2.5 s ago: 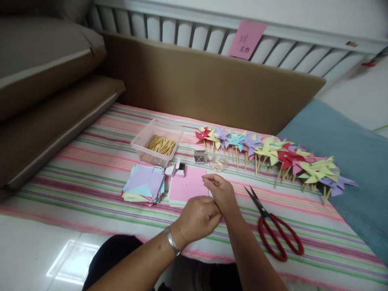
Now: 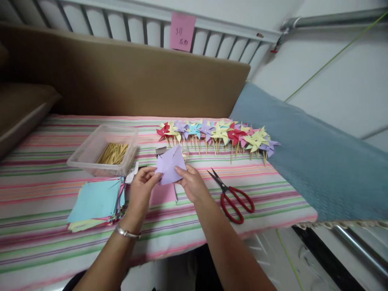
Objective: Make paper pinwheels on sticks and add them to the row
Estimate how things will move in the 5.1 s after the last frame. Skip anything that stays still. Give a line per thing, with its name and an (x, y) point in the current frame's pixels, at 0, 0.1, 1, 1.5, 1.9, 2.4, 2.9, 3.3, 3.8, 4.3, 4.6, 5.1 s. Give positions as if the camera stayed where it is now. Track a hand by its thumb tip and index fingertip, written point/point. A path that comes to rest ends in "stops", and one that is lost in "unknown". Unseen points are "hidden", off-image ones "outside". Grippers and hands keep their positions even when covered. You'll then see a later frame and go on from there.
purple paper square: (170, 165) (166, 167) (170, 173) (165, 178) (163, 179) (131, 163) (121, 161) (106, 154) (91, 153) (113, 153) (117, 154) (118, 154)
red-handled scissors: (228, 193) (228, 193) (228, 193) (228, 193) (228, 193) (228, 193) (226, 197) (223, 198) (161, 209) (153, 209) stops
left hand: (161, 173)/(156, 169) (159, 172)/(154, 165) (161, 176)/(159, 174) (162, 176)/(164, 173) (166, 179)/(166, 173) (135, 165)/(127, 157) (121, 162)/(116, 157) (110, 156)/(108, 152) (94, 153)/(89, 149) (115, 153)/(109, 147) (118, 154)/(111, 148) (119, 155)/(114, 148)
right hand: (175, 167)/(172, 164) (172, 168)/(170, 165) (172, 169)/(171, 166) (169, 171)/(168, 171) (165, 175)/(165, 174) (198, 165)/(197, 168) (226, 198)/(226, 191) (222, 199)/(230, 185) (156, 215)/(157, 191) (141, 215)/(144, 206) (142, 217)/(145, 210) (141, 215)/(144, 210)

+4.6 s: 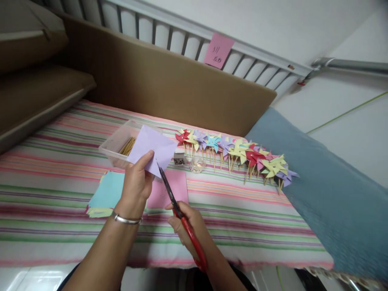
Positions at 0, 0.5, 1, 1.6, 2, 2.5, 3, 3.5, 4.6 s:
purple paper square: (153, 150) (153, 151) (159, 152) (159, 152) (159, 153) (137, 146) (184, 185) (196, 176) (159, 156)
red-handled scissors: (180, 217) (177, 214) (180, 214) (179, 212) (178, 212) (183, 223) (214, 193) (227, 193) (188, 214)
left hand: (154, 151)/(147, 144) (155, 152)/(149, 144) (161, 154)/(156, 146) (162, 153)/(157, 146) (161, 153)/(157, 146) (141, 146)/(135, 139) (188, 184)/(187, 179) (197, 180)/(194, 174) (159, 158)/(154, 156)
right hand: (167, 218)/(166, 212) (164, 216)/(164, 211) (166, 214)/(167, 210) (166, 213)/(167, 211) (167, 213)/(168, 212) (176, 225)/(171, 217) (197, 197)/(198, 183) (205, 188)/(209, 180) (175, 211)/(173, 210)

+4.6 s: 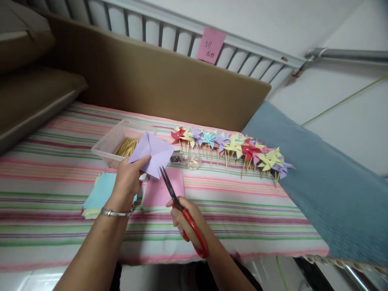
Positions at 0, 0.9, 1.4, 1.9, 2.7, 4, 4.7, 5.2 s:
purple paper square: (152, 155) (156, 156) (156, 156) (156, 156) (174, 182) (154, 165) stops
red-handled scissors: (181, 210) (179, 208) (179, 208) (178, 209) (208, 189) (189, 212) (189, 215) (186, 214)
left hand: (152, 156)/(147, 155) (156, 157)/(151, 154) (156, 157)/(151, 153) (155, 157)/(151, 153) (173, 180)/(171, 176) (156, 164)/(155, 162) (158, 168)/(156, 163) (159, 166)/(158, 162)
right hand: (170, 208)/(168, 207) (167, 207)/(168, 209) (167, 207)/(168, 209) (166, 209)/(167, 209) (198, 187)/(197, 180) (177, 215)/(174, 208) (176, 219)/(176, 214) (175, 217)/(174, 212)

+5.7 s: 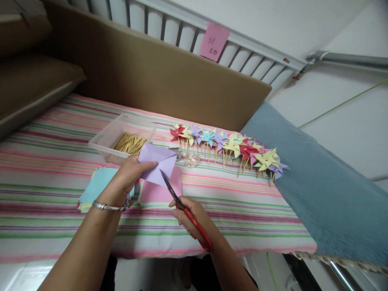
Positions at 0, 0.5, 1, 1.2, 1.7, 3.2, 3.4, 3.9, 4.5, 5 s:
purple paper square: (158, 163) (157, 162) (156, 162) (156, 162) (154, 161) (183, 177) (175, 172) (158, 161) stops
red-handled scissors: (183, 209) (183, 208) (182, 208) (182, 208) (181, 211) (205, 185) (200, 185) (186, 206) stops
left hand: (161, 163)/(159, 159) (159, 162)/(157, 159) (158, 162)/(157, 158) (158, 162)/(157, 158) (156, 161)/(155, 158) (187, 177)/(184, 170) (179, 171)/(175, 167) (162, 161)/(158, 156) (162, 163)/(158, 159) (162, 163)/(157, 160)
right hand: (172, 211)/(171, 207) (171, 211)/(171, 208) (170, 211)/(171, 210) (170, 211)/(170, 211) (175, 217)/(170, 210) (194, 183)/(198, 176) (188, 185)/(191, 176) (174, 209)/(172, 202) (172, 210)/(171, 207) (172, 209)/(170, 207)

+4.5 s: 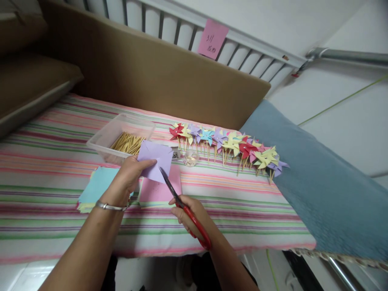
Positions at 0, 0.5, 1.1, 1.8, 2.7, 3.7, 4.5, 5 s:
purple paper square: (156, 161) (156, 161) (156, 161) (155, 161) (173, 191) (184, 179) (158, 165) (157, 165)
red-handled scissors: (183, 206) (182, 207) (181, 206) (180, 206) (203, 188) (211, 186) (191, 206) (187, 207)
left hand: (159, 162)/(156, 158) (160, 162)/(155, 159) (160, 162)/(155, 159) (158, 161)/(155, 159) (173, 190)/(175, 188) (190, 179)/(187, 170) (163, 164)/(160, 156) (161, 166)/(159, 159)
right hand: (171, 209)/(170, 206) (170, 208)/(169, 206) (170, 208)/(168, 207) (170, 207)/(168, 208) (191, 187)/(192, 179) (195, 183)/(199, 176) (178, 208)/(176, 202) (175, 210)/(173, 206)

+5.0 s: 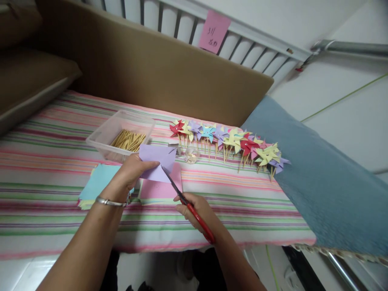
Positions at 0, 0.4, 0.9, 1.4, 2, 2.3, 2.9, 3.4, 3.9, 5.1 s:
purple paper square: (158, 162) (158, 163) (158, 163) (158, 163) (152, 155) (157, 155) (165, 148) (169, 157) (164, 156) (172, 158)
red-handled scissors: (187, 204) (186, 204) (186, 204) (185, 204) (200, 206) (240, 204) (245, 198) stops
left hand: (161, 163)/(159, 156) (161, 163)/(160, 156) (161, 163)/(159, 157) (161, 163)/(160, 155) (156, 154)/(152, 147) (160, 154)/(157, 147) (163, 148)/(165, 145) (170, 158)/(166, 151) (166, 157)/(162, 149) (173, 159)/(171, 153)
right hand: (175, 207)/(174, 202) (174, 207)/(173, 203) (173, 207)/(173, 204) (173, 207)/(173, 206) (190, 204)/(189, 199) (240, 205)/(237, 194) (173, 156)/(170, 161) (182, 164)/(185, 160) (176, 175)/(166, 168) (177, 167)/(176, 165)

